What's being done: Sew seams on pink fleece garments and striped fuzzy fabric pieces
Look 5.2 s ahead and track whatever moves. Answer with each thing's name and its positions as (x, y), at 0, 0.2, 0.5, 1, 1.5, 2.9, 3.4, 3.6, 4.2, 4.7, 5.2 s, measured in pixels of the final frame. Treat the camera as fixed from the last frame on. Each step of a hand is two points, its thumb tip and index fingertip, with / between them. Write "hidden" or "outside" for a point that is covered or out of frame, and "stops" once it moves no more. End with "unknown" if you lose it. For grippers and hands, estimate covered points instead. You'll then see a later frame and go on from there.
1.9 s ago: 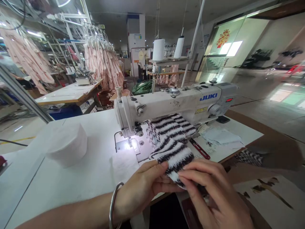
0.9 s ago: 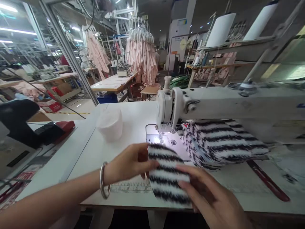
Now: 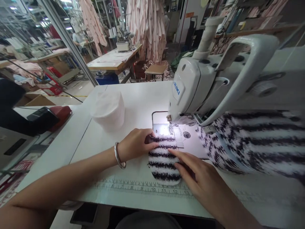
black and white striped fuzzy piece: (163, 159) (164, 160) (164, 159) (165, 160) (171, 158) (166, 149) (169, 150) (169, 148) (165, 136) (161, 124) (160, 129)
left hand: (159, 145)/(153, 144) (160, 144)/(153, 143) (161, 142)/(154, 140) (160, 137)/(154, 138) (165, 150)/(175, 142) (161, 157)/(162, 159) (165, 158)/(165, 158) (167, 158)/(171, 161) (164, 146)/(170, 149) (163, 137)/(170, 137) (165, 139)/(170, 137)
right hand: (177, 162)/(167, 149) (179, 161)/(168, 149) (178, 163)/(168, 149) (182, 164)/(172, 144) (189, 163)/(173, 146) (187, 156)/(175, 151) (194, 167)/(177, 155) (190, 190)/(172, 165) (181, 167)/(167, 151) (191, 156)/(169, 139) (185, 161)/(168, 141)

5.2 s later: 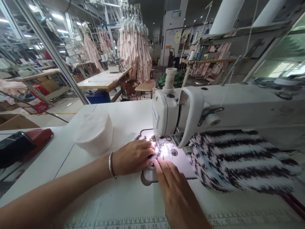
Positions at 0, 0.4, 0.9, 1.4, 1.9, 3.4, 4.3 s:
black and white striped fuzzy piece: (147, 149) (152, 157) (151, 158) (153, 162) (158, 162) (151, 156) (147, 137)
left hand: (152, 159)/(157, 157) (152, 163)/(156, 160) (147, 162)/(156, 161) (151, 164)/(160, 161) (157, 164)/(159, 155) (160, 179)/(167, 175) (150, 153)/(156, 150)
right hand: (173, 184)/(156, 162) (179, 172)/(160, 160) (180, 174)/(158, 159) (180, 173)/(159, 160) (182, 169)/(164, 158) (183, 186)/(165, 169) (187, 187)/(164, 165)

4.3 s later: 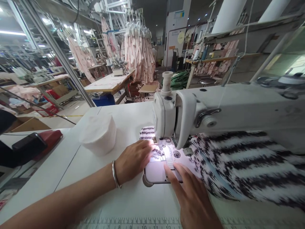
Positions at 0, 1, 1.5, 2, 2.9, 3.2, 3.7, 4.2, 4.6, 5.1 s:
black and white striped fuzzy piece: (149, 138) (124, 216) (123, 219) (123, 222) (144, 202) (118, 225) (58, 186) stops
black and white striped fuzzy piece: hidden hidden hidden hidden hidden hidden hidden (257, 161) (272, 171) outside
white lining fabric piece: hidden (131, 193) (131, 213) outside hidden hidden hidden hidden hidden hidden
white lining fabric piece: hidden hidden hidden hidden hidden hidden hidden (92, 152) (154, 208) hidden
left hand: (152, 154)/(157, 152) (121, 220)/(117, 180) unknown
right hand: (189, 190)/(165, 167) (132, 226)/(121, 210) unknown

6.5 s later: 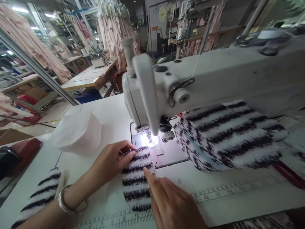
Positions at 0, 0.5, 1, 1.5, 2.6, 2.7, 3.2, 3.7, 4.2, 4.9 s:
black and white striped fuzzy piece: (138, 178) (138, 174) (147, 168) (146, 165) (138, 141) (138, 139) (134, 143) (140, 149) (138, 152) (146, 152)
left hand: (136, 152)/(134, 153) (130, 154)/(132, 143) (141, 166)/(151, 150) (139, 165)/(148, 152) (135, 151)/(146, 150) (136, 150)/(147, 149) (140, 151)/(146, 146) (140, 151)/(144, 149) (133, 154)/(145, 150) (147, 156)/(149, 147)
right hand: (158, 189)/(144, 169) (159, 181)/(147, 162) (162, 169)/(149, 153) (174, 167)/(152, 151) (163, 167)/(147, 154) (164, 163)/(146, 152) (163, 165)/(146, 149) (169, 155)/(150, 149) (171, 158)/(148, 148) (177, 160)/(154, 150)

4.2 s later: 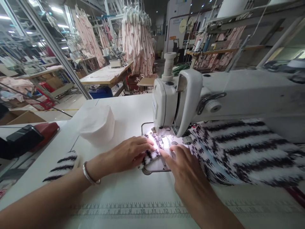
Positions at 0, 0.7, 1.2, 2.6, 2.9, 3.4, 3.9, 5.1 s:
black and white striped fuzzy piece: (149, 151) (156, 152) (152, 149) (146, 128) (146, 126) (122, 181) (116, 212) (125, 206)
white lining fabric piece: hidden hidden hidden hidden hidden (122, 188) outside (125, 204)
left hand: (145, 153)/(157, 151) (158, 156)/(161, 148) (157, 166)/(158, 168) (150, 144)/(154, 142) (149, 139)/(150, 143) (119, 191)/(111, 161) (125, 214)/(125, 202) (107, 207)/(127, 204)
right hand: (181, 163)/(159, 149) (188, 166)/(164, 152) (197, 190)/(173, 166) (184, 176)/(163, 160) (171, 172)/(160, 161) (109, 218)/(97, 224) (142, 211)/(139, 221) (123, 163)/(128, 173)

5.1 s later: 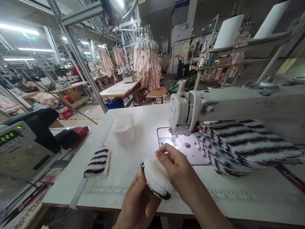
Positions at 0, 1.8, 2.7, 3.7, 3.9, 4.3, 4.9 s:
black and white striped fuzzy piece: (153, 184) hidden (100, 156) stops
black and white striped fuzzy piece: hidden (245, 138) (184, 177) (164, 164) (163, 166) (165, 167) (166, 164)
left hand: (148, 172)/(158, 176) (153, 141)/(150, 144) (187, 168)/(190, 170) (163, 154)/(162, 149) (163, 157)/(161, 151) (163, 148)/(160, 148) (163, 147)/(160, 143)
right hand: (153, 149)/(155, 158) (275, 161)/(261, 151) (207, 187)/(195, 173) (177, 171)/(168, 162) (177, 172)/(168, 162) (179, 178)/(168, 162) (180, 171)/(173, 157)

